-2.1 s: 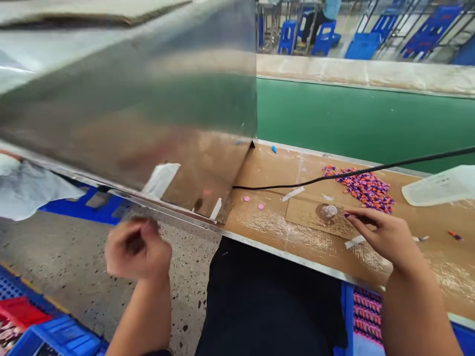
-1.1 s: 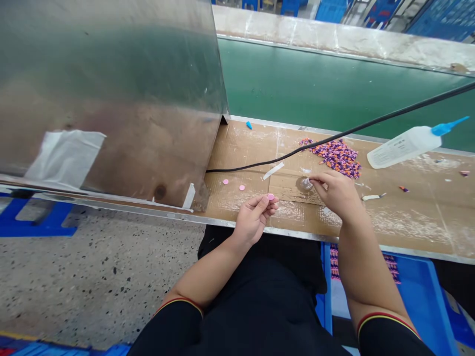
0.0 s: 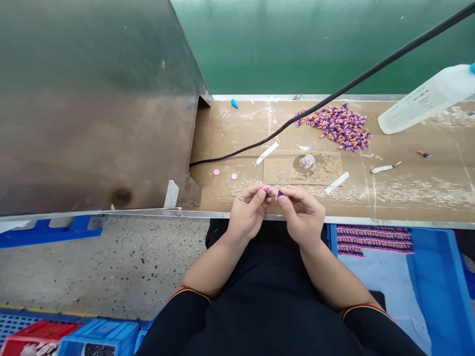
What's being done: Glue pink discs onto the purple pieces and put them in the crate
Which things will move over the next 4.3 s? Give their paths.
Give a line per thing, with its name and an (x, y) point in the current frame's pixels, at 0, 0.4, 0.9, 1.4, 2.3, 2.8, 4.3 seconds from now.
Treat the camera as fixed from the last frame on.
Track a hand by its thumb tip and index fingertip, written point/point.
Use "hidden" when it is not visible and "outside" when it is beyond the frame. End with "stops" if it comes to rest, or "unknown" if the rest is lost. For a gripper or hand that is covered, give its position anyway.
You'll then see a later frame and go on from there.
purple and orange piece: (278, 193) (273, 196) (274, 196) (276, 196) (328, 195) (366, 205) (379, 258)
pink disc: (266, 189) (271, 193) (273, 195) (275, 195) (328, 198) (364, 206) (377, 259)
left hand: (266, 191)/(266, 189) (270, 194)/(266, 191) (273, 198)/(269, 195) (274, 202)/(274, 196) (272, 190)/(274, 183) (278, 189)/(275, 183) (285, 189)/(280, 187)
right hand: (281, 196)/(278, 192) (276, 200)/(274, 198) (277, 200)/(274, 197) (277, 201)/(274, 200) (336, 195)/(323, 195) (368, 208)/(364, 207) (376, 254)/(371, 256)

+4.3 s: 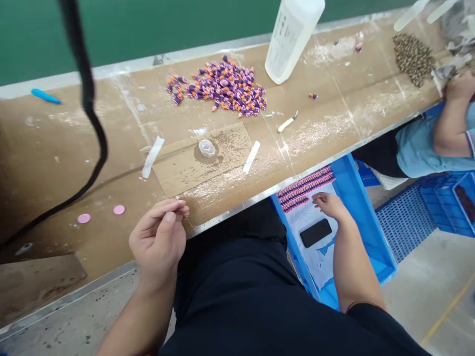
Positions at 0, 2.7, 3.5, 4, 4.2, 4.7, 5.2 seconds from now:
purple and orange piece: hidden (198, 130) (167, 229) (170, 229) (151, 239) (156, 232) (208, 145)
pink disc: hidden hidden (147, 227) (133, 244) (142, 239) (146, 237) (156, 221)
right hand: (312, 199)/(310, 202) (199, 131)/(196, 133) (163, 236)/(178, 227) (165, 237)/(170, 224) (159, 241)/(146, 242) (160, 235)/(150, 235) (206, 148)/(204, 150)

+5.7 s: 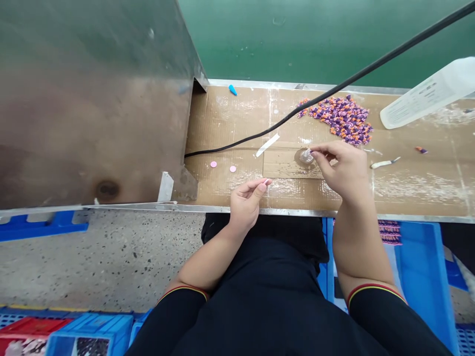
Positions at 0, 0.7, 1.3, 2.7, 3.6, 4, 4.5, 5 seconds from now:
purple and orange piece: (310, 152) (278, 190) (277, 190) (274, 190) (282, 188) (375, 180) (366, 180) (383, 244)
pink disc: (267, 182) (269, 185) (272, 187) (273, 189) (280, 187) (374, 182) (363, 180) (381, 244)
left hand: (266, 184)/(265, 181) (270, 188)/(269, 185) (271, 190)/(270, 187) (274, 192)/(272, 188) (279, 198)/(275, 182) (275, 191)/(278, 187) (282, 191)/(280, 190) (308, 186)/(298, 183)
right hand: (311, 154)/(307, 154) (279, 193)/(278, 194) (281, 194)/(278, 198) (276, 194)/(272, 192) (285, 192)/(281, 187) (373, 177)/(366, 178) (364, 181)/(361, 176) (378, 241)/(378, 243)

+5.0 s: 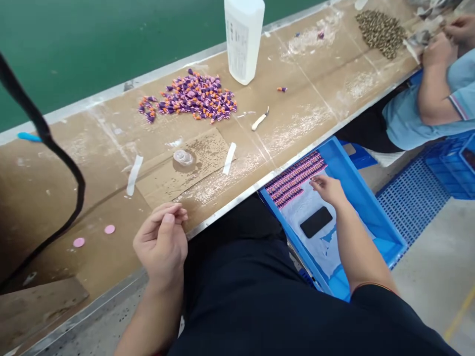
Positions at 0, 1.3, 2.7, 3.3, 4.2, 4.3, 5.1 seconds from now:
purple and orange piece: hidden hidden hidden hidden (171, 139) (178, 148) (172, 160)
pink disc: hidden hidden hidden hidden (87, 312) (128, 251) (136, 208)
left hand: (174, 212)/(173, 209) (159, 221)/(157, 221) unknown
right hand: (308, 181)/(309, 182) (304, 191)/(302, 189) (170, 97)/(176, 104) (149, 117)/(149, 123) (165, 138)/(163, 139) (169, 148)/(173, 147) (174, 159)/(178, 164)

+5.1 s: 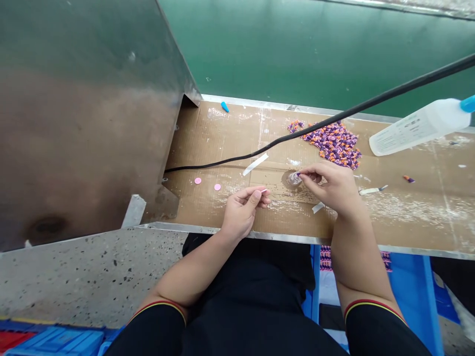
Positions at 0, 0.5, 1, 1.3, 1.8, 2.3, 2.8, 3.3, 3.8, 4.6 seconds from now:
purple and orange piece: (298, 174) (303, 171) (274, 205) (271, 207) (277, 206) (272, 204) (264, 200) (265, 201) (268, 202) (381, 274)
pink disc: (263, 192) (265, 194) (264, 195) (261, 196) (262, 195) (259, 195) (263, 197) (265, 199) (268, 200) (379, 275)
left hand: (264, 190)/(264, 189) (269, 195)/(264, 187) (267, 197)/(267, 194) (264, 197)/(264, 195) (268, 200)/(265, 194) (263, 200)/(261, 196) (262, 201)/(258, 197) (266, 203)/(263, 199) (268, 206)/(266, 201) (276, 206)/(273, 208)
right hand: (302, 175)/(298, 179) (306, 172)/(305, 173) (277, 206)/(274, 205) (276, 209)/(271, 207) (278, 207)/(273, 203) (274, 208)/(270, 203) (268, 203)/(261, 200) (268, 203)/(263, 202) (270, 206)/(266, 203) (379, 267)/(381, 276)

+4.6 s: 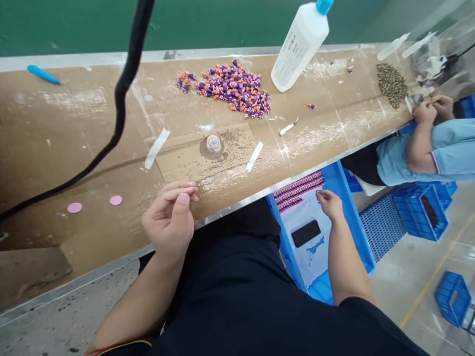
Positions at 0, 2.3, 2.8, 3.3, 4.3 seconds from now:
purple and orange piece: hidden (208, 93) (211, 129) (209, 146) (177, 171)
pink disc: hidden hidden hidden (113, 281) (161, 188)
right hand: (315, 189)/(318, 194) (204, 99)/(207, 94) (213, 130)/(215, 132) (215, 145)/(210, 152) (174, 169)/(181, 168)

